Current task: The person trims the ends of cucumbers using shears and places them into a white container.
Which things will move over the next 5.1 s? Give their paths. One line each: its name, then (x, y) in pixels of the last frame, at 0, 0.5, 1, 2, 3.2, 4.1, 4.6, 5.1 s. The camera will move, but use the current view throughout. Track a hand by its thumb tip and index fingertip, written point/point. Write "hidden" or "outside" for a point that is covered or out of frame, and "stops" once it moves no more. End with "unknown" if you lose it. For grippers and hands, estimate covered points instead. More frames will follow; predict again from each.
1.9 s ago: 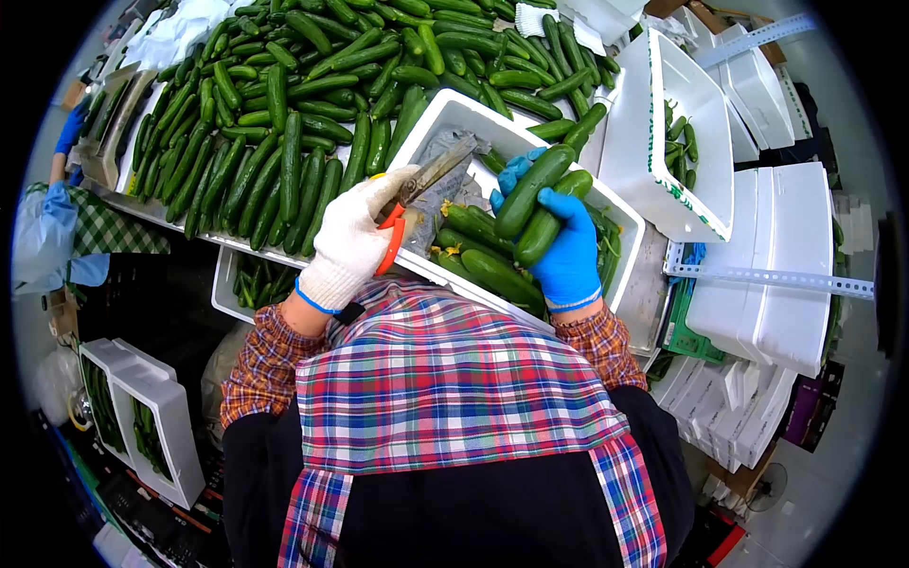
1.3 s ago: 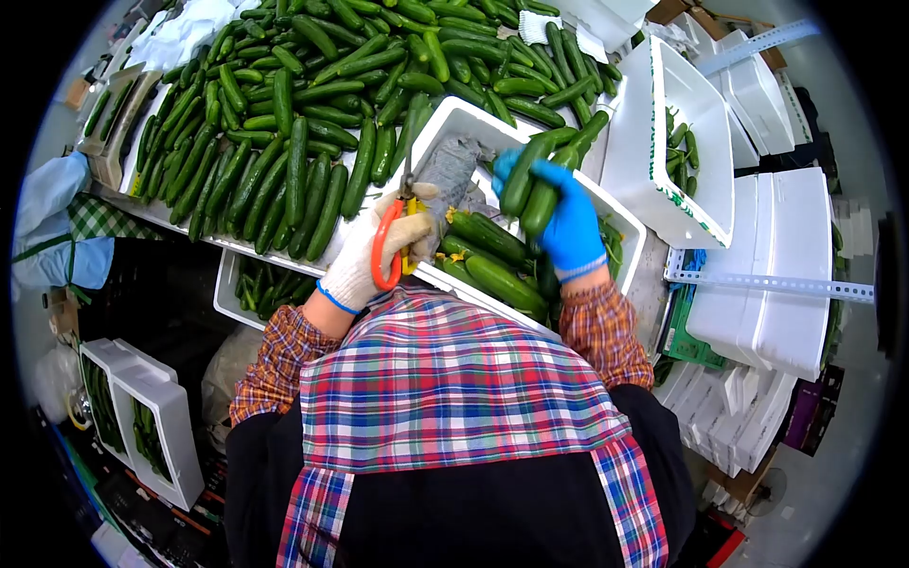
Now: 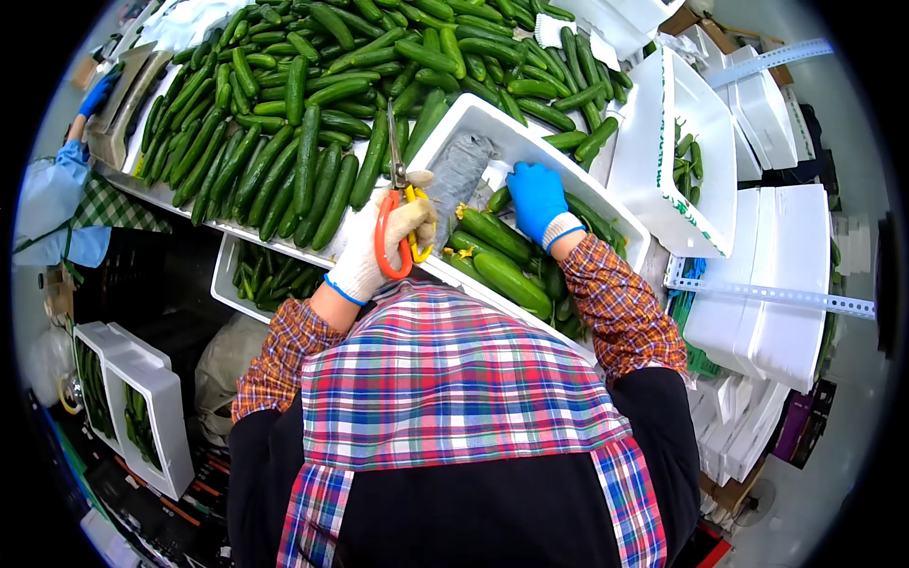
shears with orange and yellow handles: (399, 196) (400, 196) (398, 196) (478, 204) (485, 229) (471, 206) (434, 185) (444, 220)
pair of green cucumbers: (507, 196) (499, 193) (490, 229) (511, 235) (505, 236) (499, 230) (544, 219) (548, 211)
left hand: (421, 202)/(425, 176) (427, 202)/(430, 179) (429, 210)/(428, 177) (483, 227)/(482, 180) (483, 247)/(496, 206) (474, 229)/(475, 194) (440, 195)/(451, 145) (420, 223)/(460, 188)
right hand: (521, 196)/(517, 188) (498, 214)/(501, 194) (489, 252)/(479, 224) (494, 246)/(492, 196) (500, 241)/(489, 207) (493, 245)/(487, 204) (539, 201)/(521, 178) (565, 183)/(543, 167)

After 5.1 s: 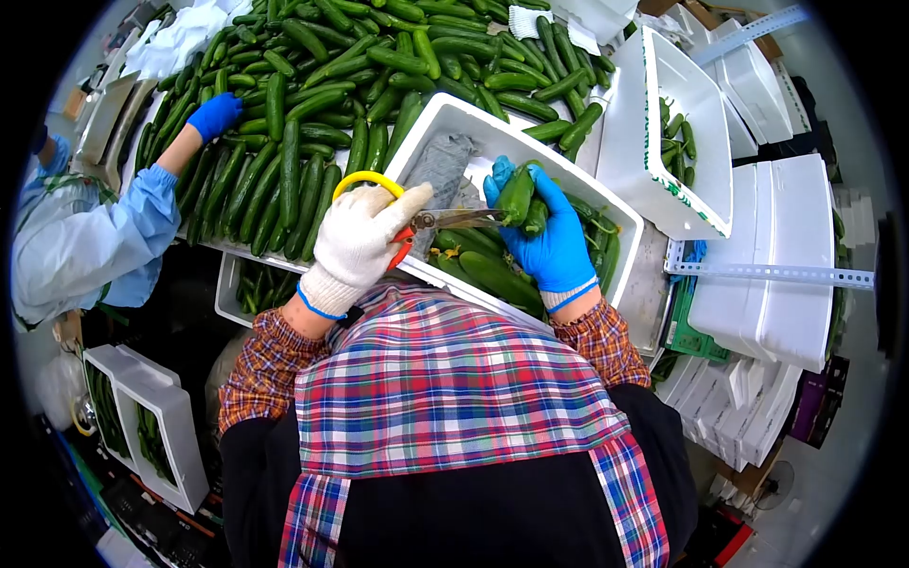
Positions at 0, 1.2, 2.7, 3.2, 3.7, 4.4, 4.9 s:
shears with orange and yellow handles: (418, 222) (397, 212) (369, 206) stops
pair of green cucumbers: (523, 203) (527, 183) hidden hidden hidden hidden hidden
pair of green cucumbers: hidden hidden hidden (501, 229) (470, 231) (467, 230) (482, 234)
left hand: (395, 227)/(429, 189) (418, 228)/(412, 192) (392, 216)/(393, 187) stops
right hand: (540, 173)/(518, 159) (537, 163)/(525, 138) (494, 202)/(501, 189) (474, 197)/(476, 188) (463, 250)/(473, 222) (453, 261)/(454, 236) (475, 269)/(463, 258)

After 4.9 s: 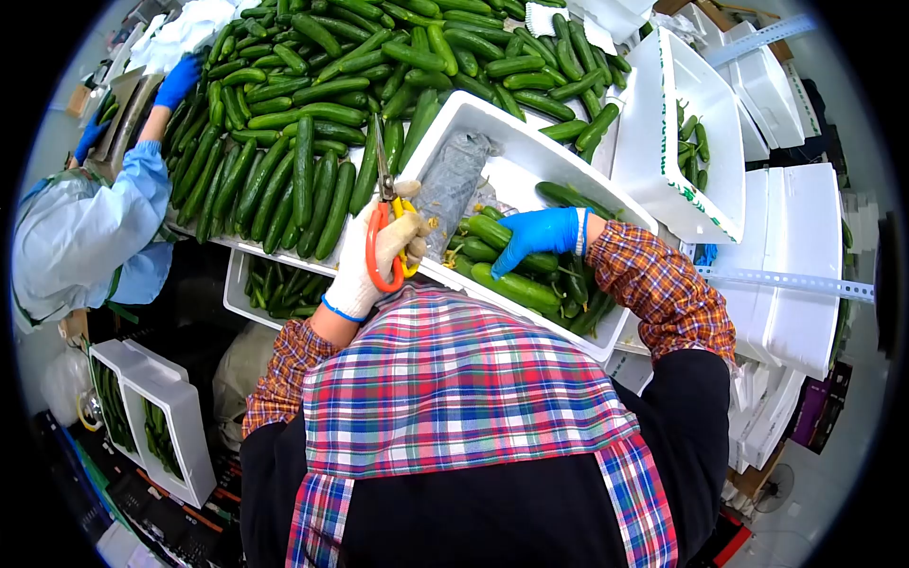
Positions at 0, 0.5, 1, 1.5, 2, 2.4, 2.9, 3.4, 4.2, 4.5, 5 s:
shears with orange and yellow handles: (386, 207) (403, 203) (457, 202) (434, 215) (442, 229) (447, 230) (428, 223) (458, 220) (470, 239) (419, 214) (392, 190)
pair of green cucumbers: (500, 236) (531, 204) (538, 207) (530, 199) (531, 194) (532, 196) (572, 195) (554, 216) (550, 225) (565, 192) (453, 49)
left hand: (415, 217)/(413, 187) (434, 216)/(428, 185) (486, 229)/(472, 192) (451, 229)/(449, 197) (416, 236)/(453, 196) (429, 234)/(457, 202) (431, 239)/(436, 194) (444, 238)/(461, 194) (443, 249)/(479, 207) (449, 226)/(442, 183) (419, 199)/(410, 171)
right hand: (493, 272)/(479, 259) (546, 169)/(507, 157) (548, 185)/(528, 156) (547, 172)/(514, 156) (555, 166)/(518, 151) (555, 170)/(516, 153) (563, 192)/(558, 148) (530, 230)/(540, 171) (545, 232)/(545, 169) (567, 179)/(541, 147) (508, 35)/(478, 36)

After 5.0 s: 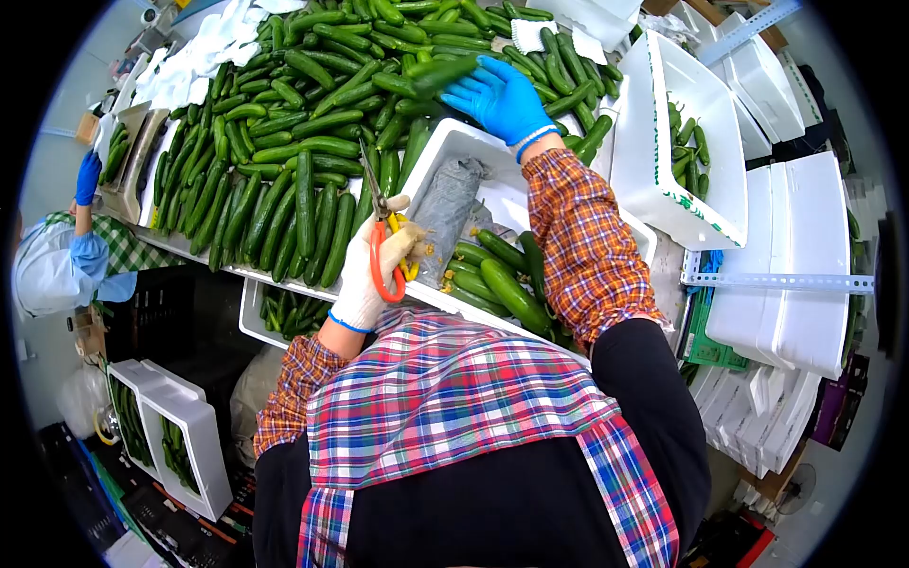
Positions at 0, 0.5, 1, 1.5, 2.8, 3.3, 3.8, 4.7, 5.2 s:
shears with orange and yellow handles: (384, 222) (387, 223) (387, 223) (388, 223) (476, 388) (471, 287) (408, 242) (427, 233) (449, 268)
pair of green cucumbers: hidden hidden (539, 275) (532, 262) (502, 256) (522, 266) (514, 253) (528, 225) (520, 228)
left hand: (408, 230)/(402, 202) (416, 229)/(406, 201) (417, 230)/(407, 199) (418, 232)/(408, 202) (543, 435)/(550, 383) (434, 295)/(441, 268) (419, 261)/(414, 216) (451, 252)/(446, 214) (437, 284)/(450, 242)
right hand: (488, 58)/(462, 61) (544, 269)/(530, 258) (554, 283)/(536, 277) (535, 235)/(509, 250) (507, 290)/(521, 260) (504, 269)/(495, 251) (516, 253)/(494, 200) (509, 256)/(513, 191) (509, 251)/(514, 184)

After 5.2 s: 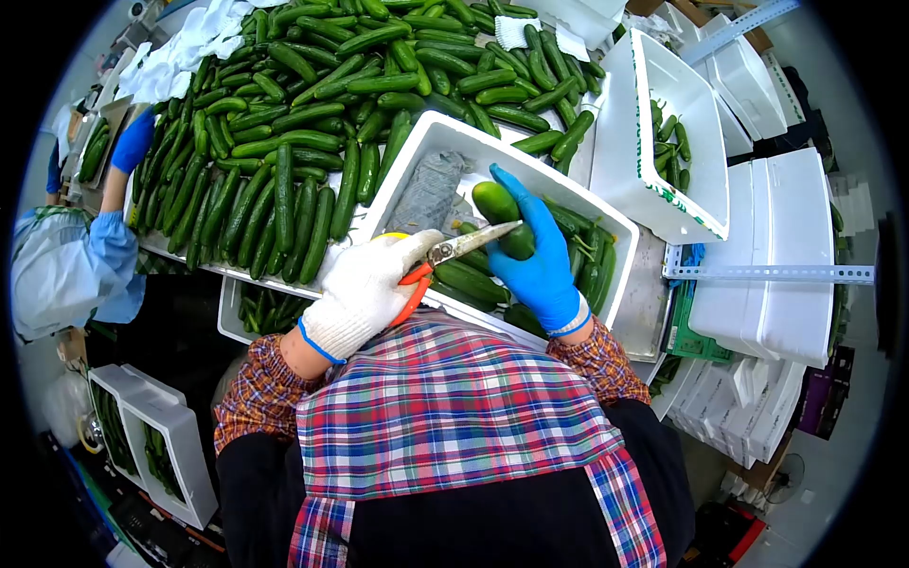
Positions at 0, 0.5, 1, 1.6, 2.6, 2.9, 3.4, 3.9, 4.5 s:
shears with orange and yellow handles: (432, 260) (420, 244) (430, 244) (495, 242) (450, 229) (444, 228) (416, 219) (408, 227) (458, 216)
pair of green cucumbers: (504, 219) (538, 223) (531, 230) (533, 219) (546, 220) (542, 220) (545, 216) (542, 202) (528, 201)
left hand: (419, 277)/(433, 233) (393, 254)/(427, 212) (407, 247)/(440, 211) (497, 266)/(499, 211) (425, 237)/(462, 191) (421, 237)/(456, 192) (433, 229)/(424, 190) (428, 235)/(426, 198) (496, 246)/(490, 211)
right hand: (494, 242)/(498, 174) (555, 197)/(518, 179) (547, 205)/(512, 186) (559, 194)/(529, 176) (569, 193)/(535, 167) (567, 193)/(534, 169) (568, 190)/(538, 164) (546, 188)/(544, 150) (547, 174)/(521, 144)

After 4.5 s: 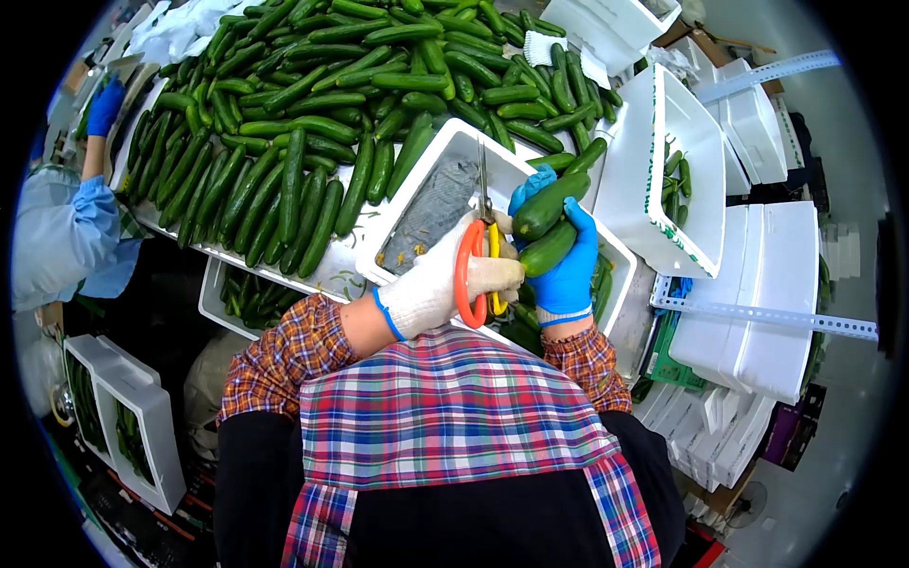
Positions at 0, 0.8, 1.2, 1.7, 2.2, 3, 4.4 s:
shears with orange and yellow handles: (484, 233) (478, 240) (439, 218) (413, 219) (402, 219) (400, 214) (387, 211)
pair of green cucumbers: (548, 226) (548, 240) (538, 249) (546, 186) (409, 61) hidden hidden
left hand: (521, 269)/(514, 231) (494, 284)/(503, 240) (458, 252)/(462, 207) (436, 250)/(434, 204) (425, 245)/(421, 201) (425, 240)/(420, 195) (415, 234)/(406, 190)
right hand: (572, 203)/(548, 169) (576, 220)/(558, 178) (549, 250)/(549, 185) (519, 200)/(558, 145) (435, 19)/(410, 25) (484, 282)/(493, 242) (493, 280)/(488, 254)

